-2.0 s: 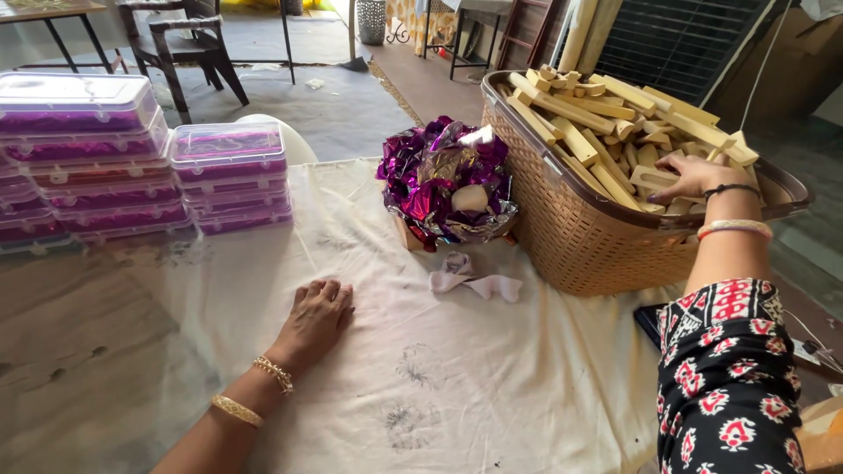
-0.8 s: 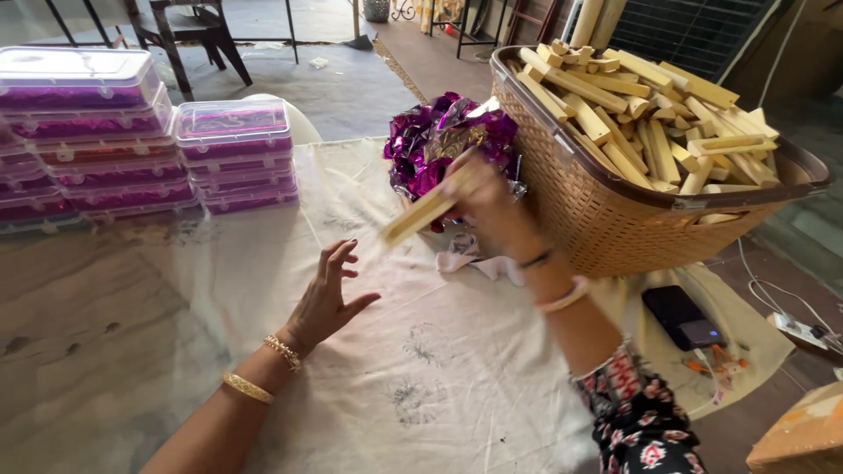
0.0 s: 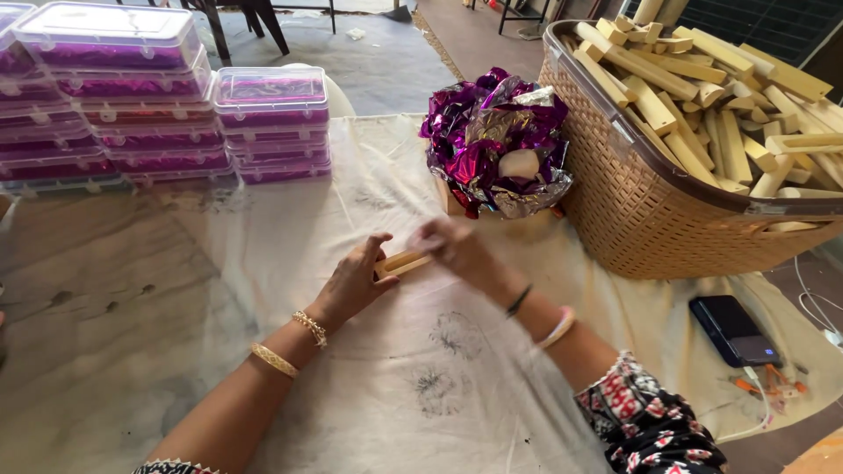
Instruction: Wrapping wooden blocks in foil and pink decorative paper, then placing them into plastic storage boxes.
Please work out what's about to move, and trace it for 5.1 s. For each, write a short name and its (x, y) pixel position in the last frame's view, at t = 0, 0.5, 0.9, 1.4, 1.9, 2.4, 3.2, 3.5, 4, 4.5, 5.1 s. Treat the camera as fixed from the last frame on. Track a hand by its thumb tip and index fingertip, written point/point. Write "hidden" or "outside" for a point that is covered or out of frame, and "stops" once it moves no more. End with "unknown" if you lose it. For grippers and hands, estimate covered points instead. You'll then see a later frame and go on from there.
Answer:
grooved wooden block: (402, 263) (413, 259) (430, 257) (397, 248) (399, 250) (400, 249) stops
rounded wooden block: (806, 142) (806, 142) (806, 142) (806, 142) (806, 142) (806, 141) (562, 159) (645, 83) (678, 100) hidden hidden
small pale pink cloth: (428, 240) (445, 245) (417, 251) (484, 240) (500, 246) stops
left hand: (397, 281)/(392, 238) (399, 282)/(397, 249) (393, 285)/(405, 275) (375, 271)/(377, 247) (374, 267)/(375, 243) (373, 267)/(375, 247) (378, 258)/(381, 238) (376, 257)/(381, 241) (377, 260)/(384, 243) stops
right hand: (428, 253)/(423, 241) (450, 249)/(447, 240) (408, 261)/(410, 259) (478, 252)/(478, 228) (671, 108)/(666, 110) (758, 146)/(775, 142) (620, 140)/(608, 140) (688, 86)/(681, 91) (721, 97)/(717, 99) (737, 162)/(750, 140) outside

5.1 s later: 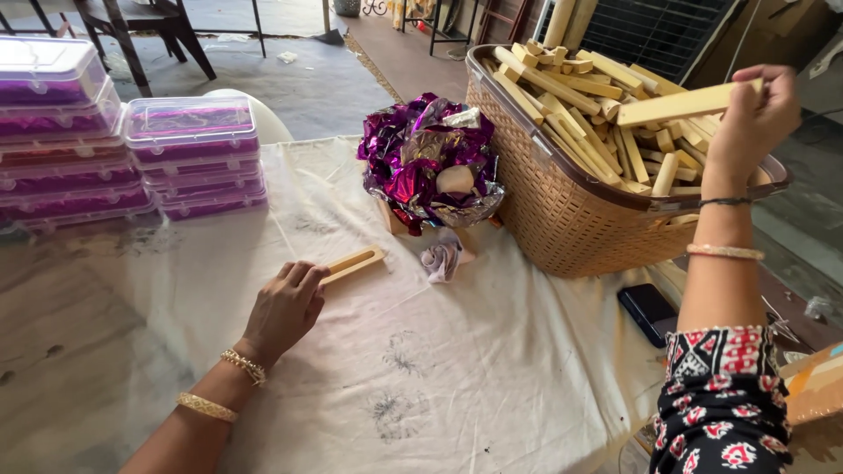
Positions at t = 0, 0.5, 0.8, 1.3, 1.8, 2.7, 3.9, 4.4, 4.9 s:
grooved wooden block: (688, 103) (372, 259) (378, 285) (379, 309) (364, 308) (353, 284) (353, 284) (355, 283) (348, 280)
grooved wooden block: (665, 175) (665, 175) (665, 175) (665, 175) (665, 175) (665, 175) (669, 160) (646, 89) (367, 275)
small pale pink cloth: (444, 257) (444, 257) (444, 257) (395, 268) (403, 315) (447, 262) (454, 265) stops
left hand: (322, 286)/(326, 273) (340, 293)/(353, 269) (341, 301)/(347, 280) (353, 320)/(350, 281) (350, 320)/(345, 281) (323, 308)/(317, 288) (315, 292)/(307, 291) (325, 292)/(322, 281) (351, 313)/(343, 267)
right hand: (741, 92)/(730, 83) (409, 242)/(405, 229) (432, 267)/(413, 242) (396, 280)/(388, 265) (414, 312)/(394, 300) (458, 261)/(447, 257) (661, 152)/(672, 126) (674, 70)/(711, 48) (380, 255)/(390, 230)

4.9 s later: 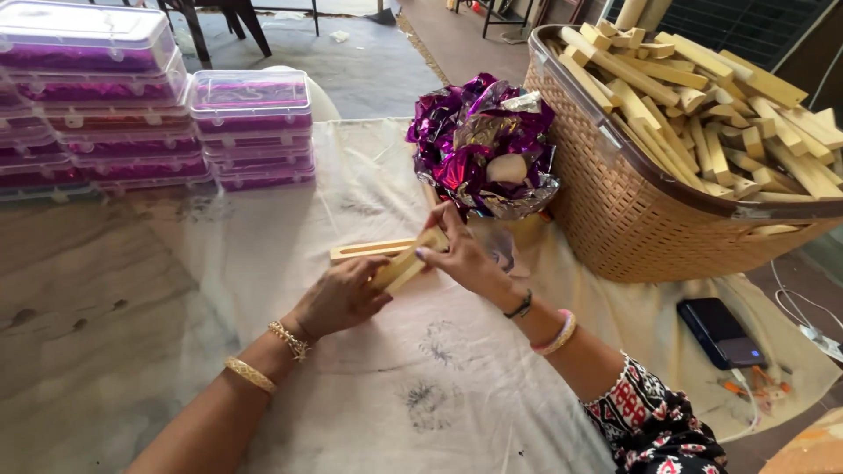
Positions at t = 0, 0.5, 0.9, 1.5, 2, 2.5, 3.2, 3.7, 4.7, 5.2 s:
grooved wooden block: (371, 250) (371, 250) (371, 250) (371, 250) (371, 250) (370, 246) (357, 241) (358, 241) (343, 242) (343, 242)
grooved wooden block: (408, 262) (407, 286) (382, 293) (398, 297) (411, 301) (409, 308) stops
grooved wooden block: hidden hidden hidden hidden hidden hidden hidden hidden (458, 187) (403, 273)
small pale pink cloth: (499, 253) (465, 248) (391, 287) (412, 298) (483, 256) (501, 259) (501, 259) (501, 259) (501, 259) (481, 252)
left hand: (390, 299)/(386, 253) (390, 306)/(399, 261) (390, 304)/(391, 251) (400, 319)/(407, 297) (385, 299)/(375, 281) (340, 263)/(346, 256) (336, 263)/(335, 254) (337, 263)/(335, 254) (383, 289)/(364, 235) (385, 290)/(379, 263)
right hand: (424, 244)/(436, 219) (464, 263)/(459, 245) (400, 307)/(391, 285) (414, 300)/(406, 282) (483, 268)/(476, 253) (612, 126)/(618, 124) (738, 155)/(738, 131) (735, 164)/(734, 141) (500, 157)/(507, 146) (472, 262)/(470, 247)

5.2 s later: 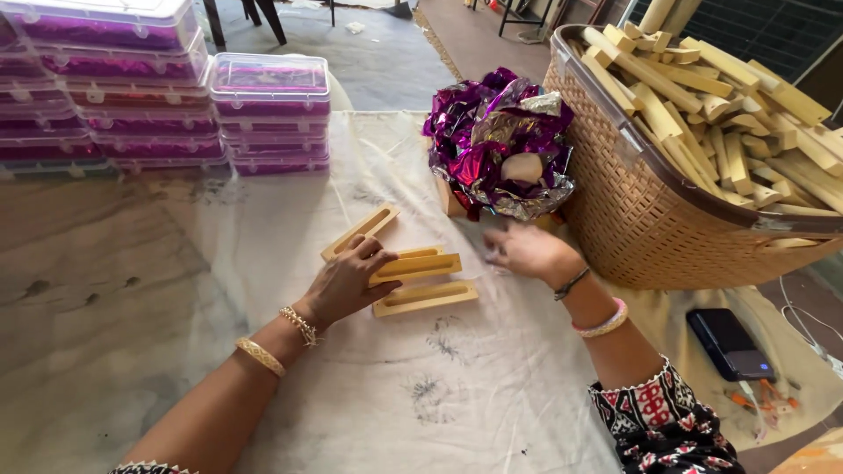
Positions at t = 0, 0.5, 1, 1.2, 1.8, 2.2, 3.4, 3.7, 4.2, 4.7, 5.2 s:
grooved wooden block: (361, 232) (361, 232) (361, 232) (361, 232) (361, 232) (366, 229) (367, 227) (368, 226) (399, 242) (404, 247) (338, 224)
grooved wooden block: (407, 254) (407, 254) (407, 254) (407, 254) (407, 254) (407, 254) (407, 254) (398, 255) (402, 256) (407, 256) (342, 234)
grooved wooden block: (425, 298) (425, 298) (425, 298) (425, 298) (425, 298) (418, 308) (421, 280) (476, 250) (472, 240) (474, 241) (444, 222)
grooved wooden block: (416, 267) (404, 275) (415, 270) (418, 272) (426, 278) (408, 285) (422, 291) (476, 259) (471, 249) (472, 250) (441, 230)
small pale pink cloth: (495, 250) (389, 266) (453, 259) (402, 264) (516, 246) (526, 243) stops
left hand: (398, 283)/(393, 256) (400, 285)/(391, 242) (400, 291)/(404, 252) (398, 291)/(415, 269) (409, 297)/(404, 268) (380, 256)/(376, 256) (385, 273)/(381, 254) (355, 245)/(344, 228) (373, 253)/(373, 246) (386, 269)/(382, 243) (323, 246)/(323, 216)
right hand: (485, 260)/(484, 245) (397, 278)/(393, 261) (453, 268)/(451, 258) (412, 278)/(401, 248) (504, 255)/(504, 236) (460, 324)/(447, 292) (454, 289)/(451, 264) (505, 265)/(500, 240) (502, 260)/(504, 241) (500, 262)/(500, 237) (467, 253)/(473, 227)

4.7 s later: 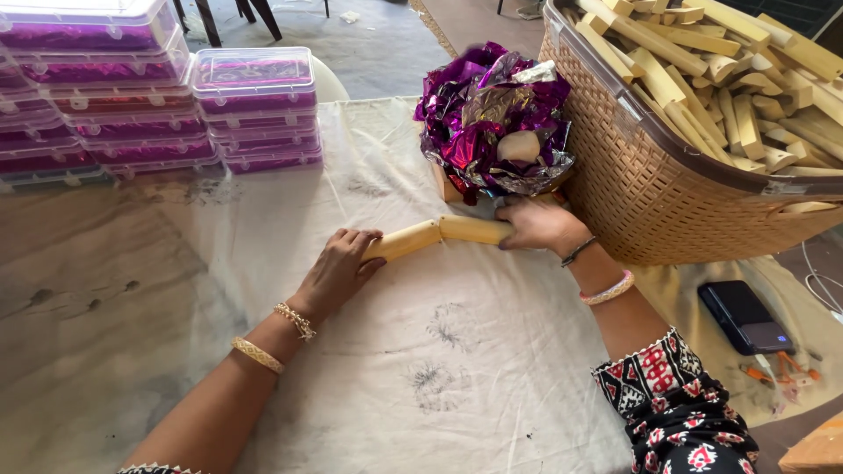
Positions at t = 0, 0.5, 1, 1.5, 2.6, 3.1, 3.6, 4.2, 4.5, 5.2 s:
grooved wooden block: (402, 238) (335, 218) (301, 226) (283, 230) stops
grooved wooden block: (404, 248) (339, 228) (304, 235) (284, 238) stops
grooved wooden block: (476, 228) (443, 211) (388, 211) stops
grooved wooden block: (474, 237) (441, 219) (386, 220) stops
pink and silver foil sheet: hidden hidden hidden hidden (488, 84) (456, 104) (372, 191) (327, 271) (395, 303) (372, 299)
left hand: (384, 262)/(379, 235) (321, 242)/(319, 211) (279, 253)/(279, 229) (293, 229)/(285, 205) (474, 94)/(472, 80) (421, 77)/(426, 72) (353, 146)/(347, 145) (355, 279)/(354, 269) (408, 351)/(407, 350) (339, 308)/(341, 300)
right hand: (502, 249)/(501, 223) (466, 241)/(471, 214) (406, 237)/(416, 216) (488, 118)/(497, 125) (493, 154)/(513, 124) (493, 156)/(499, 127) (488, 127)/(502, 118) (372, 204)/(367, 198) (351, 242)/(341, 244) (391, 250)/(371, 236)

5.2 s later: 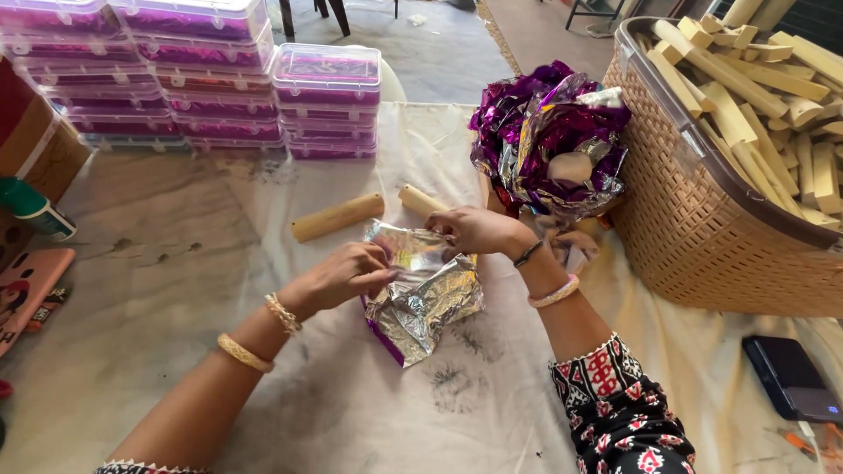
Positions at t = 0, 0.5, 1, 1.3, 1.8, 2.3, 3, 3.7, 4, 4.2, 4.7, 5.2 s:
grooved wooden block: (337, 216) (337, 216) (337, 216) (337, 216) (337, 216) (337, 216) (337, 216) (354, 205) (350, 205) (344, 188) (417, 261) (405, 268)
grooved wooden block: (340, 224) (340, 224) (340, 224) (340, 224) (340, 224) (340, 224) (340, 224) (357, 212) (352, 211) (348, 194) (420, 269) (405, 276)
pink and silver foil sheet: (420, 290) (414, 300) (393, 295) (400, 300) (401, 302) (405, 297) (411, 289) (406, 290) (406, 288) (405, 289) (401, 294) (396, 294)
left hand: (389, 293)/(391, 286) (404, 317)/(415, 275) (417, 312)/(412, 258) (414, 328)/(426, 280) (415, 328)/(430, 288) (421, 326)/(441, 284) (438, 338)/(456, 294) (346, 228)/(346, 210) (345, 223)/(328, 208) (346, 211)/(330, 196) (404, 284)/(416, 258) (394, 282)/(400, 253)
right hand: (444, 247)/(427, 230) (439, 205)/(449, 195) (437, 250)/(442, 240) (412, 273)/(404, 266) (375, 256)/(374, 249) (415, 232)/(405, 219) (387, 262)/(372, 238) (383, 289)/(373, 237) (382, 288)/(371, 237) (382, 289)/(373, 236) (395, 282)/(376, 235) (410, 246)/(390, 215)

